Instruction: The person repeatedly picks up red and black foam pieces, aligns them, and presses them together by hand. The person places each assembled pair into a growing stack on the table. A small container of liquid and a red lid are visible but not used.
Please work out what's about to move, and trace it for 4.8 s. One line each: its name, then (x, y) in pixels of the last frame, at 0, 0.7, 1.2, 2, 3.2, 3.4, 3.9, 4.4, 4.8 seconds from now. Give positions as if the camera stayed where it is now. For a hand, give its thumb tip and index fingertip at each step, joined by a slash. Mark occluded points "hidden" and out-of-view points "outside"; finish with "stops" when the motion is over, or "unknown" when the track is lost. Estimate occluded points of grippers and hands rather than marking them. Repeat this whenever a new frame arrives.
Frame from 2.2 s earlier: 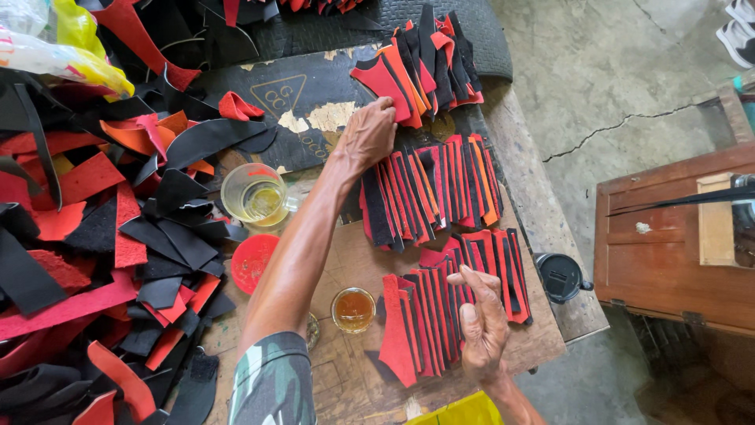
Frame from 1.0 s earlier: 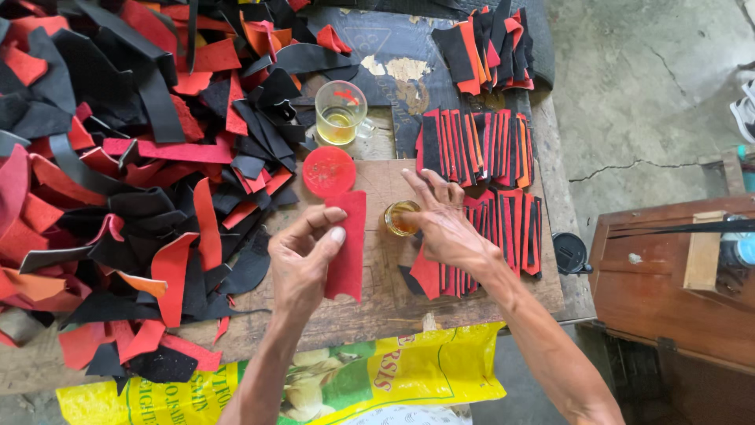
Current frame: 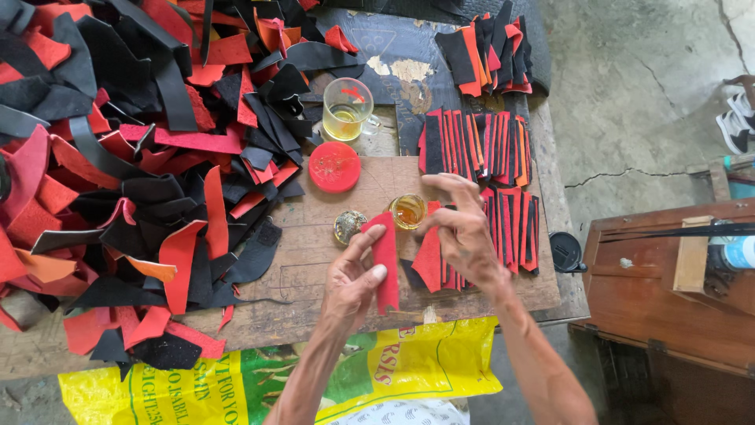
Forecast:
crimson red foam piece: (383, 260) (403, 259) (399, 250) (397, 237) (388, 234) (407, 253) (398, 195) (424, 148) (424, 148)
left hand: (384, 271)/(382, 229) (404, 276)/(402, 226) (404, 267)/(396, 215) (414, 263)/(389, 201) (403, 255)/(378, 197) (406, 278)/(403, 216) (397, 208)/(403, 168) (430, 152)/(426, 127) (440, 134)/(435, 109)
right hand: (441, 224)/(416, 228) (422, 255)/(420, 222) (418, 267)/(419, 238) (426, 271)/(419, 238) (429, 294)/(419, 264) (428, 268)/(423, 222) (505, 236)/(490, 209) (491, 234)/(486, 209) (442, 221)/(425, 203)

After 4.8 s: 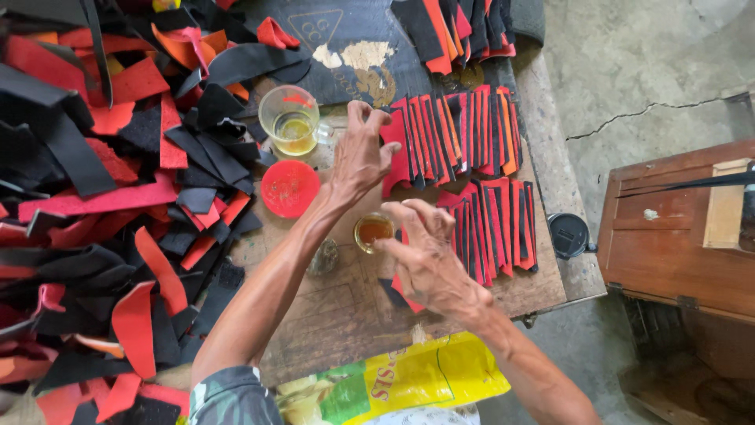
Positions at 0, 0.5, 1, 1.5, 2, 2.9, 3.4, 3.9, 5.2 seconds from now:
black notched foam piece: (418, 31) (418, 31) (407, 27) (340, 97) (362, 274) (372, 281) (365, 283) (348, 272) (376, 293)
left hand: (395, 147)/(385, 119) (429, 67)/(420, 36) (414, 46)/(413, 43) (316, 140)/(309, 118) (361, 308)/(353, 247) (369, 321)/(364, 249) (366, 317)/(360, 245) (363, 306)/(337, 226) (370, 339)/(379, 249)
right hand: (401, 259)/(379, 242) (399, 273)/(379, 250) (393, 279)/(379, 252) (389, 266)/(380, 259) (385, 280)/(414, 215) (394, 298)/(388, 249) (387, 312)/(383, 261) (377, 328)/(377, 297) (400, 290)/(395, 234)

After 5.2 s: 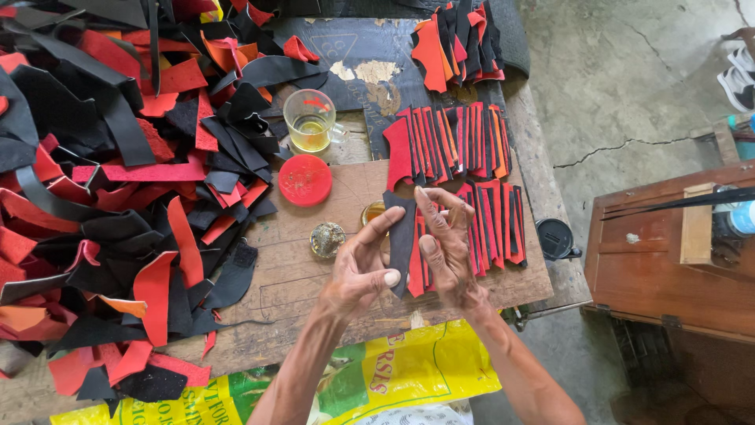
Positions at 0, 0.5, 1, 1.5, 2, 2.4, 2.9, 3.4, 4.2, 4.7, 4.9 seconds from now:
black notched foam piece: (401, 240) (394, 143) stops
coral red pointed foam piece: (428, 54) (428, 54) (428, 54) (428, 54) (432, 48) outside (311, 211) (333, 272) (385, 278) (383, 275) (383, 271)
left hand: (395, 278)/(401, 211) (393, 153)/(388, 121) (400, 154)/(393, 127) (434, 91)/(427, 76) (443, 90)/(432, 82) outside (298, 178)/(294, 163) (333, 278)/(325, 242) (383, 293)/(377, 237) stops
right hand: (422, 238)/(418, 193) (474, 234)/(467, 201) (469, 227)/(465, 197) (496, 214)/(492, 183) (494, 212)/(491, 184) (445, 219)/(431, 197) (406, 235)/(378, 224) (407, 229)/(383, 229) (398, 253)/(395, 217) (400, 264)/(395, 228) (399, 262)/(395, 224)

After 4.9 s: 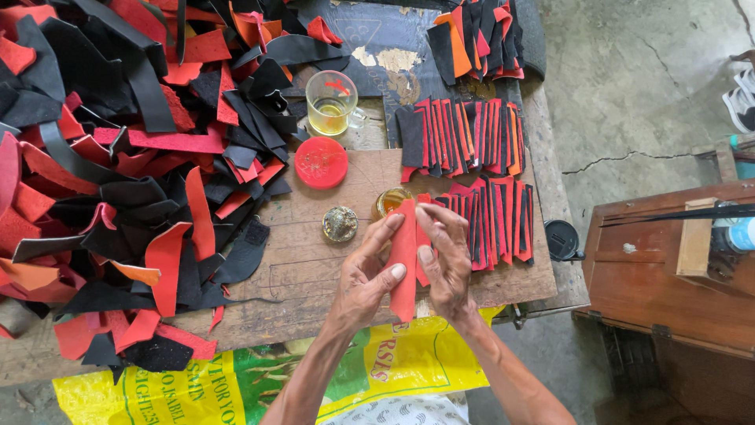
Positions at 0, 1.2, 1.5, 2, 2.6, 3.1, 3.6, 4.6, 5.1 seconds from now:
coral red pointed foam piece: (403, 257) (386, 218) (388, 213) (381, 208) (383, 215) (412, 250) (400, 231) (411, 134) (411, 136)
left hand: (404, 271)/(399, 218) (398, 252)/(380, 205) (408, 251)/(383, 194) (403, 246)/(375, 191) (397, 251)/(378, 200) (409, 270)/(412, 224) (403, 248)/(396, 205) (409, 141)/(411, 118) (420, 142)/(418, 125)
right hand: (421, 249)/(420, 212) (421, 271)/(420, 233) (417, 270)/(415, 234) (417, 276)/(416, 252) (446, 288)/(423, 269) (432, 251)/(435, 198) (425, 286)/(416, 255) (490, 229)/(496, 199) (496, 221)/(505, 190)

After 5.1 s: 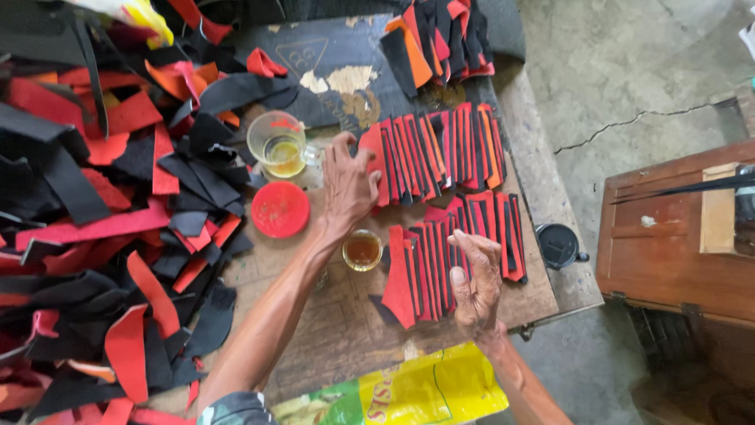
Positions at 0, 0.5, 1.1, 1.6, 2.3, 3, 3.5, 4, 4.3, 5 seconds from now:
black tapered foam piece: (398, 61) (398, 61) (397, 43) (282, 182) (296, 287) (347, 320) (355, 318) (334, 315) (326, 309) (320, 302)
left hand: (374, 176)/(369, 158) (413, 99)/(399, 90) (381, 59)/(378, 56) (223, 200)/(232, 189) (310, 329)/(310, 296) (346, 362)/(333, 290) (355, 363)/(344, 289) (344, 350)/(328, 278) (339, 345)/(319, 272) (338, 330)/(308, 262)
right hand: (455, 269)/(460, 233) (459, 256)/(465, 222) (424, 267)/(405, 255) (383, 275)/(351, 261) (380, 273)/(355, 270) (359, 311)/(354, 274) (373, 312)/(362, 275) (364, 346)/(352, 318) (390, 350)/(364, 345) (368, 343)/(354, 308)

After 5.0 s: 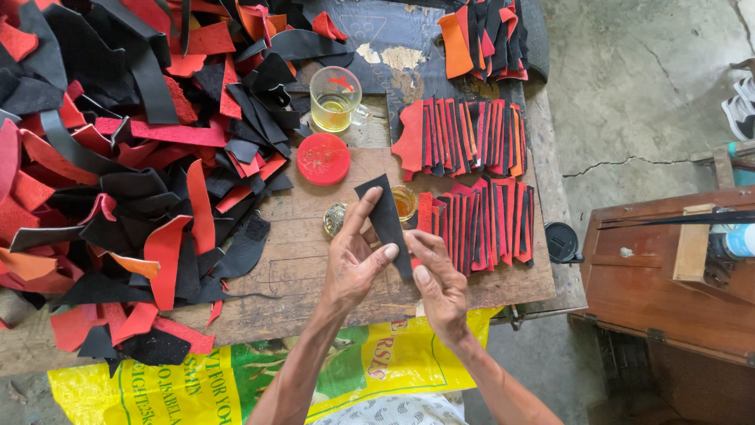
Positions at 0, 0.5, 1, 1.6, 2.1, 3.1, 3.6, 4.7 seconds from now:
black tapered foam piece: (386, 222) (383, 219) (401, 234) (386, 218) (411, 134) stops
orange foam piece: (454, 45) (454, 45) (454, 45) (454, 45) (454, 45) (464, 40) (457, 29) (346, 212)
left hand: (399, 250)/(377, 189) (396, 247)/(369, 184) (404, 269)/(395, 201) (387, 237)/(393, 191) (412, 145)/(414, 117) (463, 80)/(457, 67) (449, 39)/(446, 43) (352, 252)/(332, 194)
right hand: (417, 270)/(409, 239) (409, 281)/(411, 250) (426, 269)/(415, 227) (508, 240)/(479, 209) (494, 244)/(485, 216) (504, 223)/(497, 196) (485, 230)/(479, 203) (425, 220)/(403, 213)

